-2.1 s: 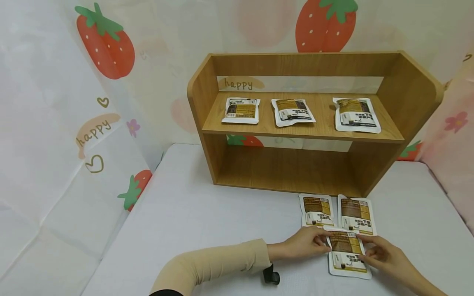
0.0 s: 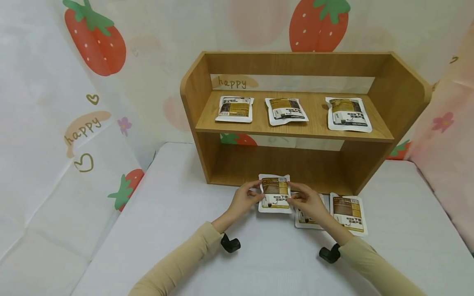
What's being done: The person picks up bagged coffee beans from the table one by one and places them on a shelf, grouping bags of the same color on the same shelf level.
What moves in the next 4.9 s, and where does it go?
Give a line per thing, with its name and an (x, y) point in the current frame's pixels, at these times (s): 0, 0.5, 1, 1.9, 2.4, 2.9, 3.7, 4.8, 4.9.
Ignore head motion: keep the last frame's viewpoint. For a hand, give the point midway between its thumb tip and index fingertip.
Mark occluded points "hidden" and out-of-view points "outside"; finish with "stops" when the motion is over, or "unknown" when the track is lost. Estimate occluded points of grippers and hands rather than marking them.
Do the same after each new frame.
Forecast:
white and brown coffee bag: (275, 194) (257, 181) (247, 171) (237, 163) (237, 165) (235, 167) stops
left hand: (259, 185) (243, 174) (234, 165) (225, 159) (225, 161) (226, 166) (249, 181) (289, 204) (291, 205)
right hand: (281, 189) (264, 179) (253, 172) (241, 167) (241, 170) (242, 173) (267, 182) (303, 200) (306, 201)

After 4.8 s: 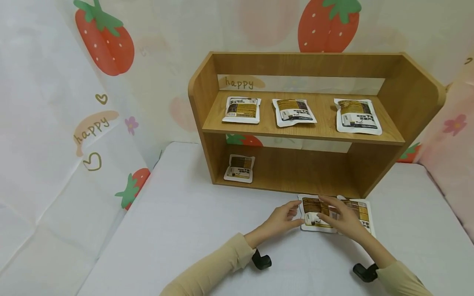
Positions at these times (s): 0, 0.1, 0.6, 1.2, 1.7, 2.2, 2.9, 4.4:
white and brown coffee bag: (317, 213) (317, 213) (317, 213) (313, 214) (302, 203) (291, 189) (285, 177) (283, 174)
left hand: (295, 206) (297, 207) (298, 210) (295, 212) (286, 203) (276, 190) (271, 179) (272, 175)
right hand: (309, 202) (312, 203) (316, 211) (314, 215) (303, 208) (292, 192) (285, 181) (286, 178)

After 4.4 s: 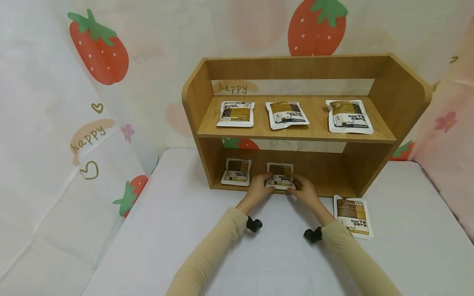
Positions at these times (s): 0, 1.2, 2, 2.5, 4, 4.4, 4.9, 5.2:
white and brown coffee bag: (353, 217) (353, 217) (353, 217) (353, 217) (352, 218) (350, 219) (342, 216) (337, 211)
left hand: (269, 177) (291, 190) (310, 206) (318, 213) (329, 214) (326, 213) (320, 211) (315, 208)
right hand: (283, 179) (302, 191) (321, 202) (334, 208) (353, 218) (351, 218) (343, 215) (338, 211)

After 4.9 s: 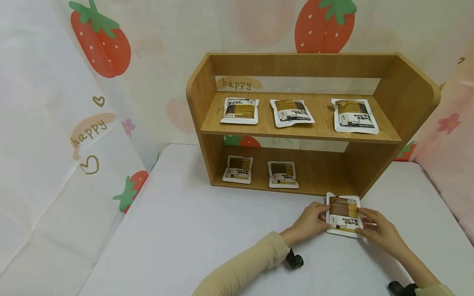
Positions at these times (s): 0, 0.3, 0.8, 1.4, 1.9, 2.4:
white and brown coffee bag: (344, 215) (339, 210) (331, 200) (327, 187) (328, 181) (327, 179)
left hand: (321, 211) (317, 207) (310, 199) (308, 188) (310, 184) (309, 182)
right hand: (345, 214) (340, 210) (332, 201) (329, 189) (328, 184) (327, 183)

